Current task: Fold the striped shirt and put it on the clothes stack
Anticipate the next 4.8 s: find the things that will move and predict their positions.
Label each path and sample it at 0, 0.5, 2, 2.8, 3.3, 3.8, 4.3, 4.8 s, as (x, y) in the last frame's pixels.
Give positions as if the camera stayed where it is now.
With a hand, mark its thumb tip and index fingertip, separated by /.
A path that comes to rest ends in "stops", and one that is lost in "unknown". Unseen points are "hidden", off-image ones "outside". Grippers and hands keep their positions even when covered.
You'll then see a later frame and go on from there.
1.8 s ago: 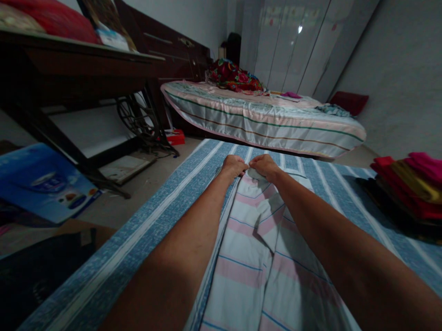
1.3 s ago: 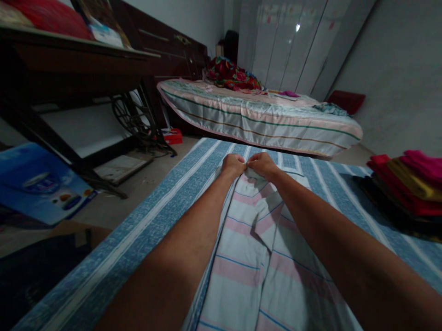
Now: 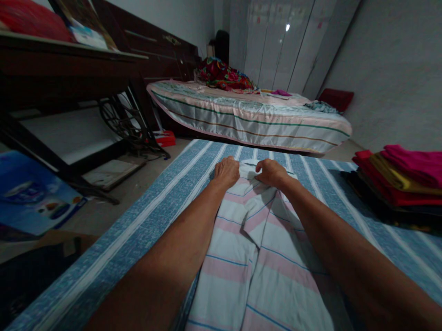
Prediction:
white shirt with pink and blue stripes: (257, 262) (255, 259) (255, 251) (259, 250) (264, 252) (264, 252) (267, 252) (268, 254)
left hand: (237, 167)/(236, 170) (241, 168)/(237, 169) (253, 179)/(249, 177) (251, 177)/(251, 176) (266, 196)/(269, 199) (269, 199)/(269, 200) (278, 206)/(276, 206) (280, 210)/(280, 211)
right hand: (258, 178)/(256, 173) (250, 189)/(249, 192) (271, 187)/(271, 187) (285, 181)/(286, 183) (286, 190)/(276, 190) (286, 191)/(278, 195) (293, 195)/(285, 200) (292, 196)/(285, 200)

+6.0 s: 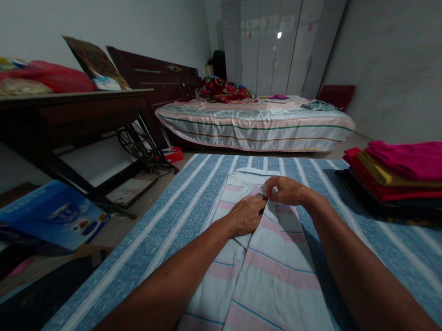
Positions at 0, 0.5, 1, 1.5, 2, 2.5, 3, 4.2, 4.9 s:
left hand: (269, 216)/(272, 216) (267, 210)/(271, 208) (262, 210)/(271, 196) (259, 208)/(268, 200) (261, 207)/(268, 200) (262, 207)/(267, 191) (259, 207)/(267, 197) (267, 200)/(271, 203) (270, 191)/(276, 193)
right hand: (275, 198)/(268, 200) (274, 198)/(268, 199) (273, 192)/(270, 194) (270, 197)/(268, 197) (269, 191)/(273, 192) (270, 198)/(272, 197) unknown

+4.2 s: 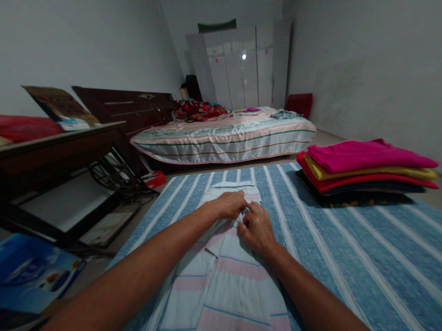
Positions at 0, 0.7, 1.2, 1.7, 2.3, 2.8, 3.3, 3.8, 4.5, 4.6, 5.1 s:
white shirt with pink and blue stripes: (231, 263) (231, 264) (231, 264) (232, 264) (232, 264) (234, 264) (233, 274) (232, 292) (238, 330) (240, 322) (241, 329)
left hand: (237, 212)/(242, 214) (240, 204)/(246, 204) (235, 208)/(240, 208) (235, 213)/(239, 208) (235, 218)/(238, 212) (239, 221)/(244, 213) (259, 244)/(253, 223) (280, 284)/(265, 248) (235, 329)/(243, 304) (235, 329)/(243, 302) outside/(247, 329)
right hand: (242, 224)/(242, 227) (244, 223)/(246, 227) (245, 224)/(247, 229) (246, 224)/(248, 229) (245, 223)/(243, 222) (251, 218)/(246, 215) (257, 216)/(255, 213) (270, 240)/(265, 235) outside/(253, 318) outside/(258, 314) outside/(260, 317)

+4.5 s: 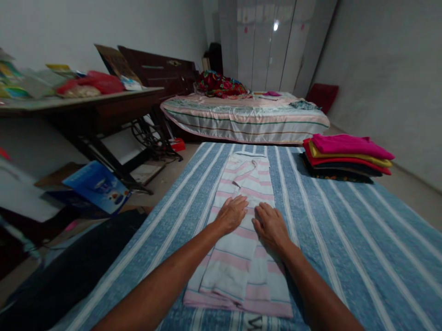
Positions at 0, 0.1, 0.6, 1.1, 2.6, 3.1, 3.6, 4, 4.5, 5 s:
left hand: (245, 211)/(250, 205) (245, 211)/(250, 204) (249, 213)/(251, 212) (251, 213)/(253, 212) (77, 313)/(73, 329) unknown
right hand: (256, 218)/(255, 207) (257, 220)/(257, 208) (257, 220)/(258, 209) (257, 220)/(259, 210) (258, 222)/(259, 214) (259, 221)/(260, 211) (259, 221)/(260, 211) (258, 220)/(259, 211) (257, 220)/(258, 210) (255, 251)/(255, 233)

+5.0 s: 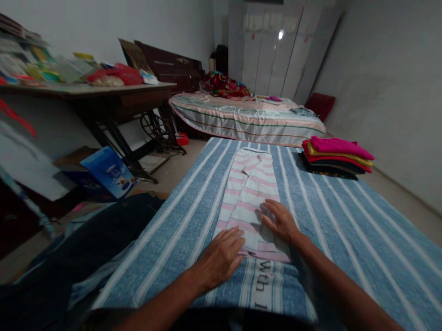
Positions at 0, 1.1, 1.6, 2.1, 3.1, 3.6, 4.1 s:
white shirt with pink and blue stripes: (251, 191) (251, 193) (252, 193) (251, 190) (251, 189) (251, 181) (249, 212)
left hand: (240, 257)/(247, 243) (231, 260)/(245, 248) (235, 258)/(245, 249) (234, 244)/(243, 243) (226, 237)/(238, 236) (229, 219)/(238, 222) (224, 257)/(229, 266)
right hand: (262, 218)/(262, 207) (263, 254)/(252, 247) (267, 246)/(256, 243) (262, 247)/(254, 243) (264, 243)/(251, 236) (279, 217)/(277, 229) (282, 263)/(281, 269)

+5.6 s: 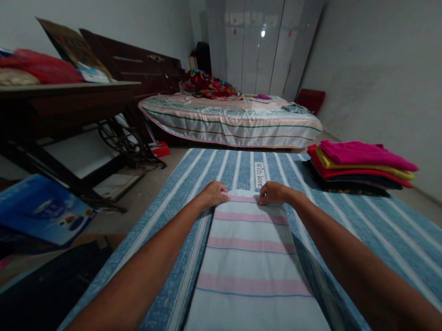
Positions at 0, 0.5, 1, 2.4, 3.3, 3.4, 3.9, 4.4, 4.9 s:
white shirt with pink and blue stripes: (252, 253) (251, 250) (253, 251) (246, 246) (251, 214) (251, 211) (248, 210) (248, 203) (260, 305)
left hand: (228, 200)/(227, 199) (219, 196)/(218, 192) (247, 247)/(249, 224) (272, 261)/(280, 257) (229, 208)/(230, 200) (229, 206)/(229, 200) (227, 231)/(234, 210) (228, 220)/(236, 201) (201, 281)/(197, 257)
right hand: (262, 204)/(262, 203) (261, 202)/(264, 201) (263, 241)/(259, 232) (282, 305)/(255, 290) (266, 194)/(265, 189) (266, 192)/(266, 187) (262, 233)/(249, 217) (253, 213)/(244, 207) (291, 296)/(280, 281)

